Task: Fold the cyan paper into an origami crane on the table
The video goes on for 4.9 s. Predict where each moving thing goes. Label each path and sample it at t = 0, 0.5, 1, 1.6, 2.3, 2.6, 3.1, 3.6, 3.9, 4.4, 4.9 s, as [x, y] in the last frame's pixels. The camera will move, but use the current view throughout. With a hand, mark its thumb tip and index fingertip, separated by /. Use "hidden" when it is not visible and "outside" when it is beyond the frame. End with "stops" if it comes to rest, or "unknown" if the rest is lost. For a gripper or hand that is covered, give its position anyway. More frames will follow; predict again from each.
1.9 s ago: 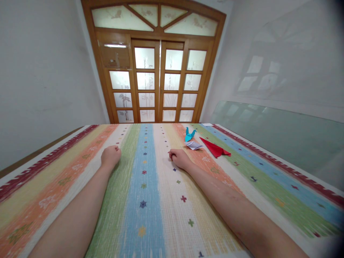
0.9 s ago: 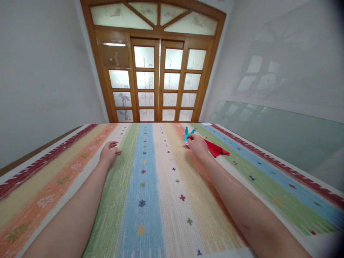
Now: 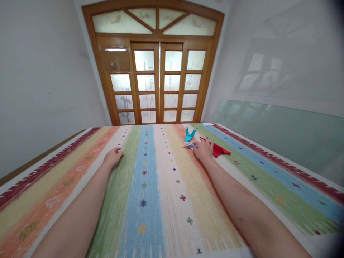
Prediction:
white origami paper: [191, 145] [184, 141] [151, 158] [148, 160] [146, 161] [146, 161] [146, 163] [147, 159] [146, 153] stops
left hand: [123, 152]/[121, 149] [124, 152]/[126, 151] [158, 162]/[156, 160] [152, 160]/[152, 162] [145, 154]/[144, 156] [146, 156]/[144, 157] [147, 157]/[146, 158] [144, 154]/[145, 154] [140, 151]/[141, 152] [137, 148]/[138, 148] [147, 156]/[147, 152]
right hand: [195, 146]/[193, 143] [188, 142]/[185, 141] [164, 158]/[162, 158] [161, 160]/[159, 160] [164, 159]/[160, 154] [165, 157]/[164, 153] [161, 158]/[161, 159] [164, 155]/[165, 156] [167, 151]/[166, 152] [169, 149]/[172, 151] [169, 148]/[171, 150]

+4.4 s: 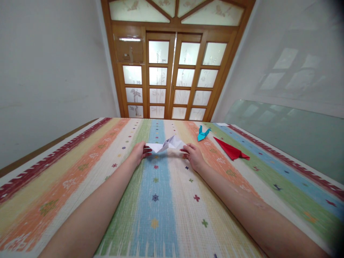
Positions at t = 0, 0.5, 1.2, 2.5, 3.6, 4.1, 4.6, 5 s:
white origami paper: [166, 145] [172, 147] [171, 148] [168, 149] [170, 142] [177, 146] [176, 153] [175, 156]
left hand: [149, 142]/[149, 142] [159, 151]/[160, 148] [163, 154]/[164, 147] [159, 145]/[156, 140] [159, 149]/[160, 149] [164, 158]/[170, 159] [173, 163]/[170, 164] [171, 160]/[167, 164]
right hand: [183, 146]/[185, 149] [183, 145]/[184, 147] [183, 148]/[180, 146] [182, 150]/[180, 148] [185, 143]/[183, 143] [178, 147]/[177, 150] [176, 148]/[175, 152] [174, 152]/[173, 155]

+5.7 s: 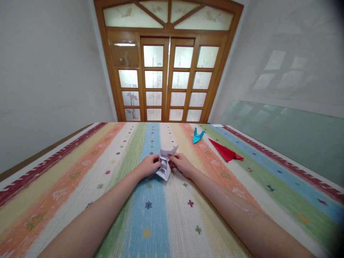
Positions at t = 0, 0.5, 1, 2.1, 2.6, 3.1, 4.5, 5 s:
white origami paper: [166, 163] [162, 163] [164, 162] [164, 168] [163, 169] [163, 166] [163, 154] [160, 150]
left hand: [162, 164]/[165, 164] [161, 157]/[164, 159] [161, 157]/[161, 160] [160, 157]/[160, 159] [157, 157]/[159, 159] [156, 155]/[155, 157] [158, 153]/[157, 160] [154, 150]/[153, 155]
right hand: [167, 156]/[167, 162] [167, 157]/[169, 165] [168, 156]/[173, 158] [168, 161]/[164, 161] [168, 163]/[165, 163] [169, 159]/[167, 159] [172, 151]/[173, 151] [168, 157]/[169, 151]

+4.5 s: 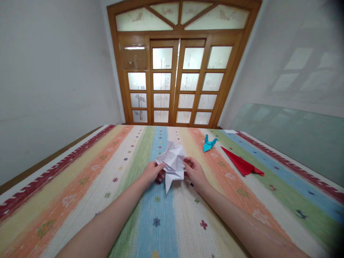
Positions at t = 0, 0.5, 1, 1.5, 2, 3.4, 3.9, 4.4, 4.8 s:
white origami paper: [172, 163] [169, 159] [166, 167] [166, 173] [166, 175] [153, 162] [137, 161] [121, 160] [106, 159]
left hand: [166, 163]/[164, 170] [162, 160]/[161, 164] [155, 161]/[156, 161] [156, 166]/[154, 157] [160, 166]/[159, 159] [132, 151]/[130, 149] unknown
right hand: [182, 162]/[182, 161] [177, 167]/[178, 161] [181, 166]/[180, 157] [181, 171]/[177, 169] [177, 171]/[173, 167] [184, 162]/[181, 162] [184, 164]/[180, 164] stops

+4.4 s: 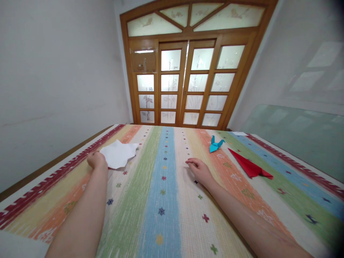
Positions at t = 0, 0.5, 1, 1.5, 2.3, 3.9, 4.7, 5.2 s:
white origami paper: [130, 156] [117, 154] [119, 154] [120, 153] hidden [110, 155] stops
right hand: [190, 163]/[186, 163] [190, 164]/[186, 164] [189, 166]/[185, 165] [189, 165]/[185, 165] [188, 167]/[184, 167] [186, 168]/[183, 166] [213, 149]/[217, 145] unknown

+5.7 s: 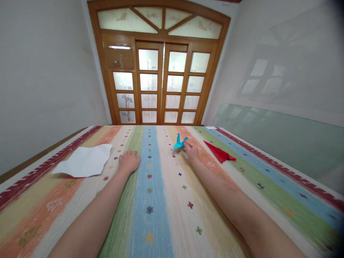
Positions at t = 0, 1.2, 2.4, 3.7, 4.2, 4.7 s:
left hand: [139, 156]/[136, 152] [151, 162]/[155, 155] [160, 170]/[161, 162] [160, 165]/[162, 164] [157, 159]/[160, 163] [155, 157]/[157, 161]

